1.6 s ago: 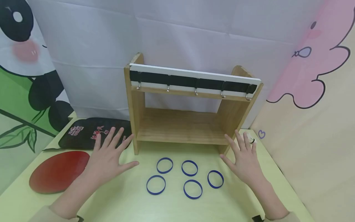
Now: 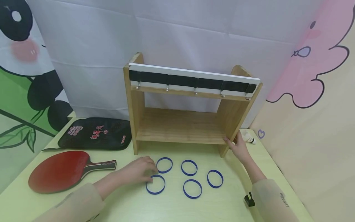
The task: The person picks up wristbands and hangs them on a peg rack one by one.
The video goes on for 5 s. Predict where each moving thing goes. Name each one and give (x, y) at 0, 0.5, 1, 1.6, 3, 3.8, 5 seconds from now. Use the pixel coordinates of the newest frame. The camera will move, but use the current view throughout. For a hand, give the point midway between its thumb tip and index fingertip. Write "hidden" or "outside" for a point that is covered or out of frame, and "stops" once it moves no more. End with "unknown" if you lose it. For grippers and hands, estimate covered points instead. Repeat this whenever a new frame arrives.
blue wristband: (156, 184) (153, 185) (149, 177) (145, 154) (139, 97) stops
left hand: (151, 176) (151, 176) (148, 167) (142, 147) (130, 88) (141, 107) (157, 160)

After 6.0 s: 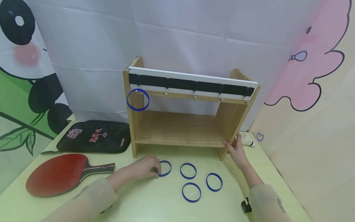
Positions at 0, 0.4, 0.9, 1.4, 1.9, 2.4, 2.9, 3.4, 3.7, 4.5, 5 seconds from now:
blue wristband: (163, 168) (164, 166) (161, 167) (162, 163) (165, 149) (167, 128) (165, 100) stops
left hand: (155, 175) (156, 172) (157, 168) (160, 159) (160, 144) (155, 121) (148, 97) (149, 99) (149, 102) (165, 140) (177, 170)

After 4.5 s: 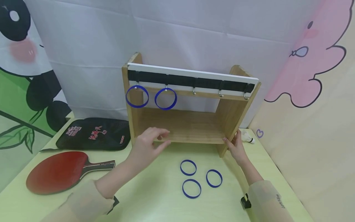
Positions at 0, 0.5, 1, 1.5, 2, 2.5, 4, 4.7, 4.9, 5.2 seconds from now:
blue wristband: (192, 189) (192, 189) (192, 189) (191, 189) (190, 188) (189, 186) (194, 141) (192, 101) (190, 98) (190, 98)
left hand: (165, 138) (177, 167) (180, 184) (179, 189) (177, 187) (180, 184) (184, 138) (178, 106) stops

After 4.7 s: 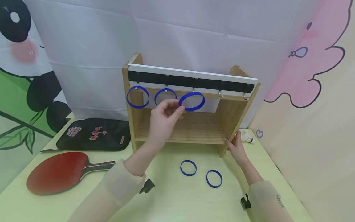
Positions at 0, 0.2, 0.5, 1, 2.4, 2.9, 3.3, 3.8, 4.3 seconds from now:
left hand: (178, 106) (177, 103) (178, 104) (179, 110) (181, 160) (179, 172) (178, 175) (178, 175) (179, 170)

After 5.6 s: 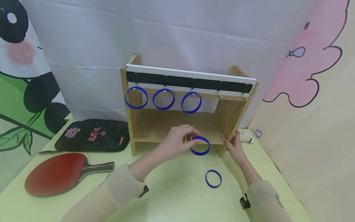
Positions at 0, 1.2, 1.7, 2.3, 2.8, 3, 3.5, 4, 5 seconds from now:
blue wristband: (200, 146) (221, 103) (217, 104) stops
left hand: (195, 140) (208, 103) (207, 105) (205, 113) (206, 143) (205, 154) (202, 171) (201, 180) (199, 178)

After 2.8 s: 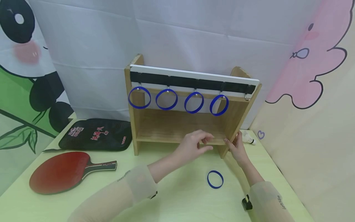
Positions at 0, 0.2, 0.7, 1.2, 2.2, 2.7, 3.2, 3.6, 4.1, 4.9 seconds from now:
blue wristband: (215, 179) (215, 179) (215, 179) (215, 179) (214, 178) (211, 172) (209, 172) (214, 170) (224, 155) (245, 122)
left hand: (208, 143) (207, 154) (204, 172) (203, 180) (201, 178) (201, 171) (204, 169) (209, 165) (218, 150) (230, 120)

